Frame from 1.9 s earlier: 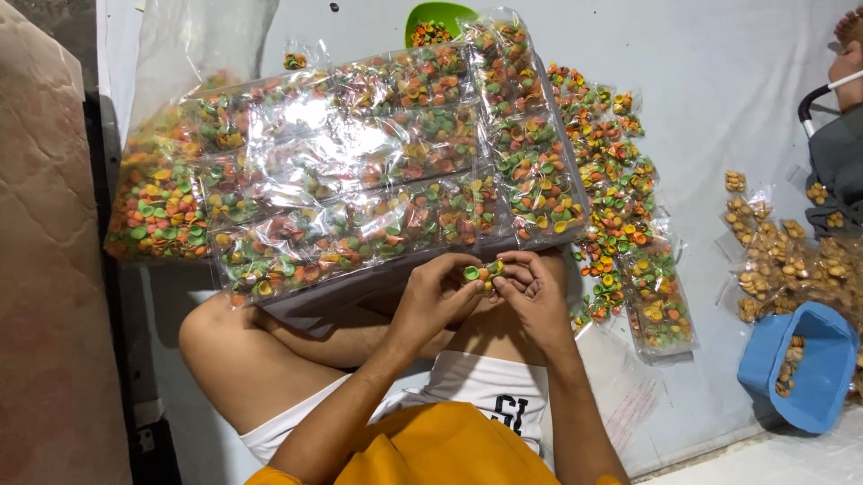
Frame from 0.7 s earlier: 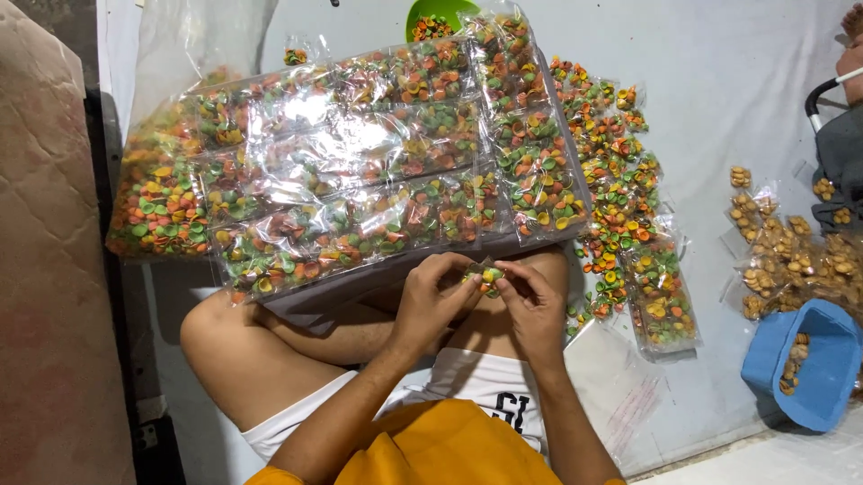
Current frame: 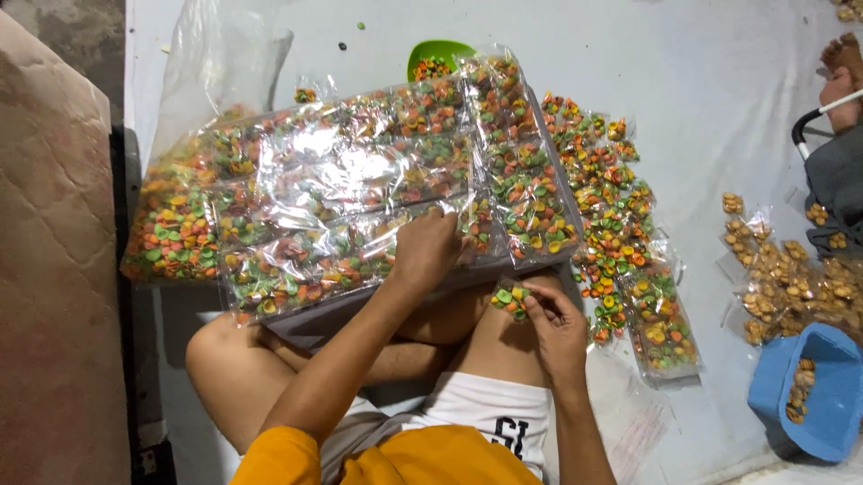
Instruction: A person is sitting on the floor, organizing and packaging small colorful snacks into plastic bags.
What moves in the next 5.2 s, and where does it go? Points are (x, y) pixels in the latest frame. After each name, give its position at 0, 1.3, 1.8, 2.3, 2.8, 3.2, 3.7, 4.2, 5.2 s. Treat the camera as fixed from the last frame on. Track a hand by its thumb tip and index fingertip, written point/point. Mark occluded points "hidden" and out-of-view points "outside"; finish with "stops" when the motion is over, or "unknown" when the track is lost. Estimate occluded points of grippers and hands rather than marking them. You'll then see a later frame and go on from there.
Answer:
small snack packet, mostly green and yellow pieces: (511, 299) (472, 245) (417, 267) (365, 288) (371, 236) (366, 251) (369, 258) (355, 258) (348, 279)
long clear plastic bag: (361, 253) (368, 257) (372, 252) (417, 290) (436, 302) (445, 311) (447, 315) (441, 313) (435, 323)
left hand: (459, 243)/(448, 233) (458, 248)/(442, 254) (471, 268)/(455, 264) (484, 343)/(483, 334) (354, 317)/(330, 309) (370, 271)/(343, 237) (355, 274)/(363, 257) (383, 284)/(376, 269) (364, 269)/(368, 252)
right hand: (523, 300)/(527, 286) (483, 240)/(482, 226) (443, 258)/(427, 236) (423, 288)/(410, 269) (391, 259)/(389, 231) (381, 268)/(380, 245) (378, 276)/(379, 252) (382, 276)/(377, 256) (375, 292)/(371, 274)

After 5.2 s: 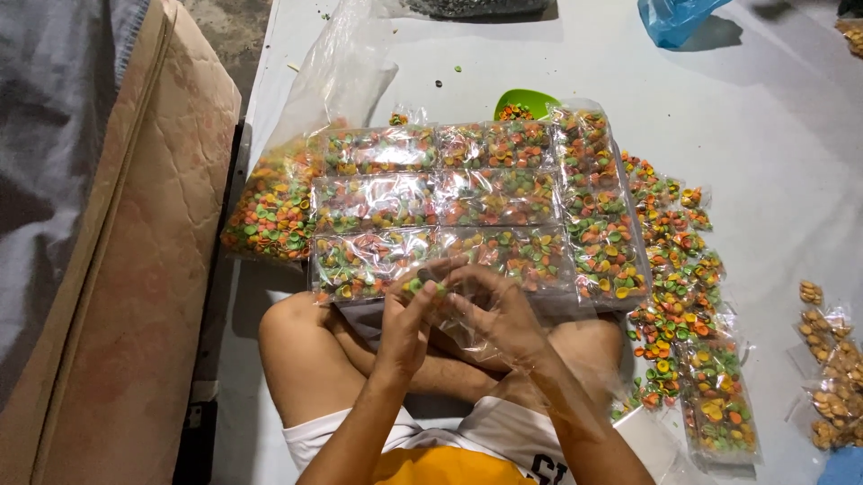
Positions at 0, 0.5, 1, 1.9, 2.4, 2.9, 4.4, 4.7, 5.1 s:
small snack packet, mostly green and yellow pieces: (422, 286) (418, 285) (421, 282) (323, 235) (312, 250) (324, 261) (348, 272) stops
long clear plastic bag: (496, 344) (497, 343) (501, 339) (423, 277) (413, 261) (416, 260) (430, 260) stops
left hand: (438, 279)/(441, 265) (450, 289)/(444, 286) (440, 297)/(437, 288) (348, 234)/(308, 212) (338, 236)/(298, 240) (343, 256)/(315, 235) (383, 337)/(386, 322) (392, 352)/(401, 338) (396, 359)/(403, 339)
right hand: (447, 301)/(445, 284) (440, 292)/(438, 268) (447, 299)/(462, 283) (543, 335)/(518, 287) (505, 240)/(525, 183) (495, 244)/(497, 199) (665, 303)/(663, 293) (658, 256)/(660, 251) (638, 257)/(652, 251)

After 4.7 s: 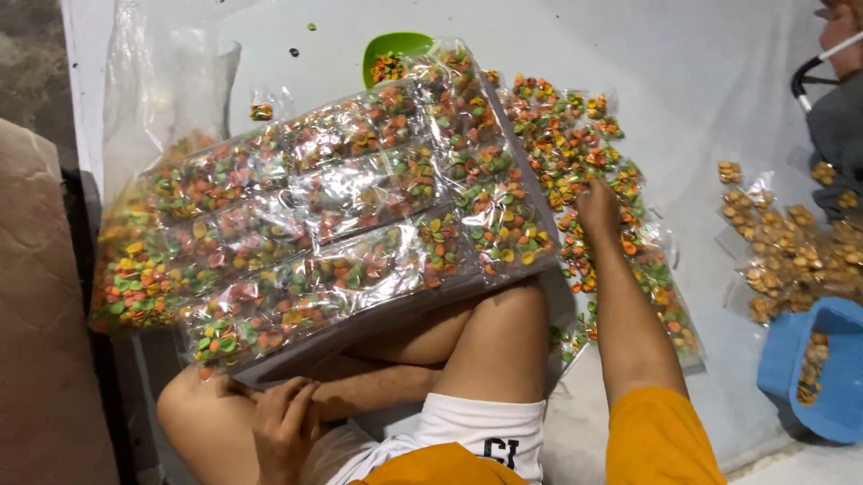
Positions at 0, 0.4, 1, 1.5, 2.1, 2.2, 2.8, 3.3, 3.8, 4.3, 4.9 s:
small snack packet, mostly yellow and orange pieces: hidden (593, 183) (608, 179) (464, 315) (388, 330) (393, 330) (393, 367) (391, 358) (399, 370) (404, 365) (430, 342)
left hand: (310, 402)/(313, 386) (318, 404)/(318, 383) (332, 408)/(335, 385) (438, 399)/(415, 328) (377, 332)/(376, 327) (389, 334)/(383, 326) (406, 380)/(403, 354) (408, 369)/(397, 341) (390, 352)/(386, 358) (396, 350)/(394, 350) (421, 333)/(410, 317)
right hand: (582, 194)/(583, 187) (565, 196)/(578, 185) (599, 185)/(607, 177) (466, 338)/(462, 297) (398, 356)/(400, 315) (396, 352)/(402, 326) (412, 377)/(402, 355) (409, 369)/(408, 355) (393, 380)/(394, 350) (408, 363)/(406, 348) (448, 337)/(446, 324)

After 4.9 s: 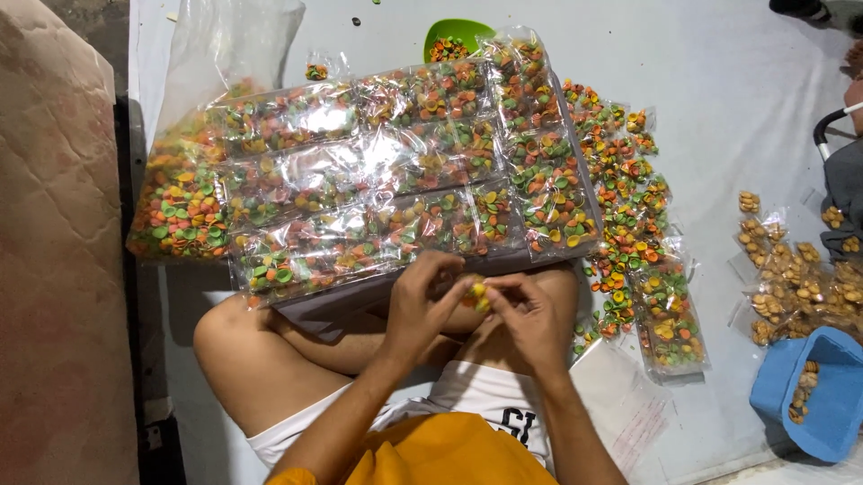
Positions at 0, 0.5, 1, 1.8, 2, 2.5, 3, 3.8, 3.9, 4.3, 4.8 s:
small snack packet, mostly yellow and orange pieces: (476, 294) (511, 280) (483, 217) (475, 216) (470, 213) hidden hidden (348, 184) (359, 183) (358, 223) (345, 241)
long clear plastic bag: (364, 238) (358, 241) (362, 238) (359, 238) (354, 239) (345, 244) (335, 244) (355, 235) (371, 218) (367, 259) (365, 259)
left hand: (472, 282)/(463, 267) (461, 219)/(441, 219) (463, 219)/(443, 223) (446, 218)/(431, 224) (446, 223)/(432, 229) (456, 241)/(437, 246) (448, 255)/(433, 251) (451, 291)/(435, 266) (381, 277)/(379, 270) (409, 296)/(374, 278) (473, 298)/(470, 286)
right hand: (490, 294)/(489, 282) (527, 283)/(527, 270) (494, 210)/(495, 197) (489, 207)/(489, 198) (484, 208)/(485, 196) (432, 212)/(416, 197) (403, 216)/(401, 202) (355, 178)/(358, 161) (375, 170)/(378, 156) (372, 219)/(378, 199) (364, 235)/(360, 221)

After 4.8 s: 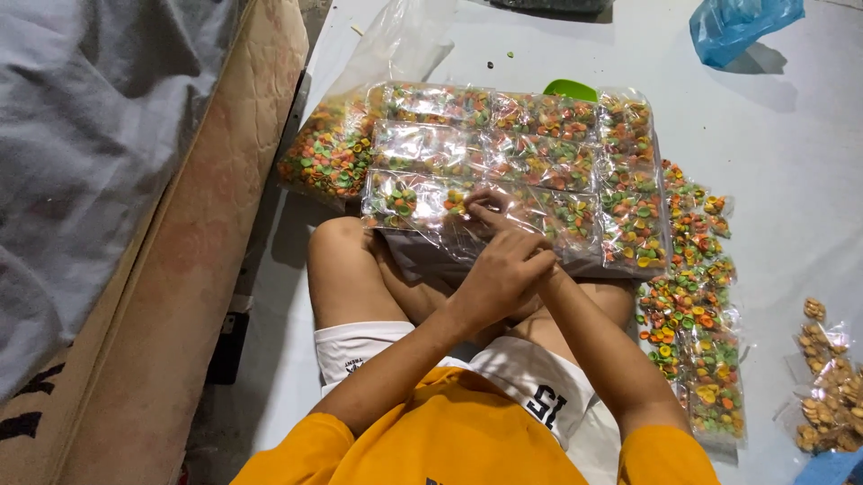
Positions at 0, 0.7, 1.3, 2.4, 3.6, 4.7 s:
small snack packet, mostly green and yellow pieces: (401, 202) (401, 202) (406, 194) hidden (425, 197) (425, 197)
small snack packet, mostly yellow and orange pieces: (456, 202) (445, 176) (426, 174) (439, 176) stops
long clear plastic bag: (465, 222) (466, 233) (461, 234) (461, 232) (481, 246) (485, 228)
left hand: (552, 269)/(553, 259) (467, 225)/(457, 219) (427, 220)/(413, 191) (440, 196)/(445, 170) (469, 253)/(472, 248) (483, 299)/(481, 301)
right hand: (466, 209)/(463, 200) (464, 198)/(458, 180) (447, 203)/(435, 176) (458, 192)/(449, 177) (681, 328)/(681, 329) (694, 315)/(698, 314)

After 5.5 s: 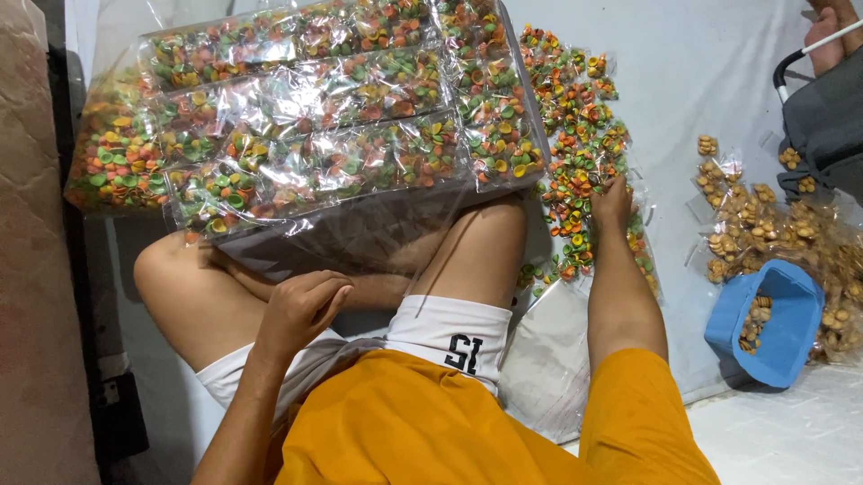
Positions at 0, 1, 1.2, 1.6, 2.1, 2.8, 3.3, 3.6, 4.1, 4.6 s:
small snack packet, orange, yellow and green pieces: (607, 175) (350, 251) (328, 261) (303, 263) (307, 261) (334, 272) (356, 269) (375, 271) (487, 234) (455, 223)
left hand: (346, 286)/(348, 288) (359, 264)/(349, 236) (343, 269)/(334, 247) (315, 270)/(300, 256) (314, 269)/(308, 260) (351, 286)/(338, 258) (369, 279)/(354, 256) (370, 269)/(366, 263) (435, 245)/(415, 236) (420, 228)/(409, 227)
right hand: (592, 192)/(606, 186) (381, 262)/(361, 236) (353, 266)/(335, 245) (313, 280)/(304, 257) (318, 278)/(310, 263) (340, 277)/(343, 265) (365, 278)/(360, 262) (372, 284)/(370, 260) (500, 237)/(504, 225) (467, 224)/(469, 214)

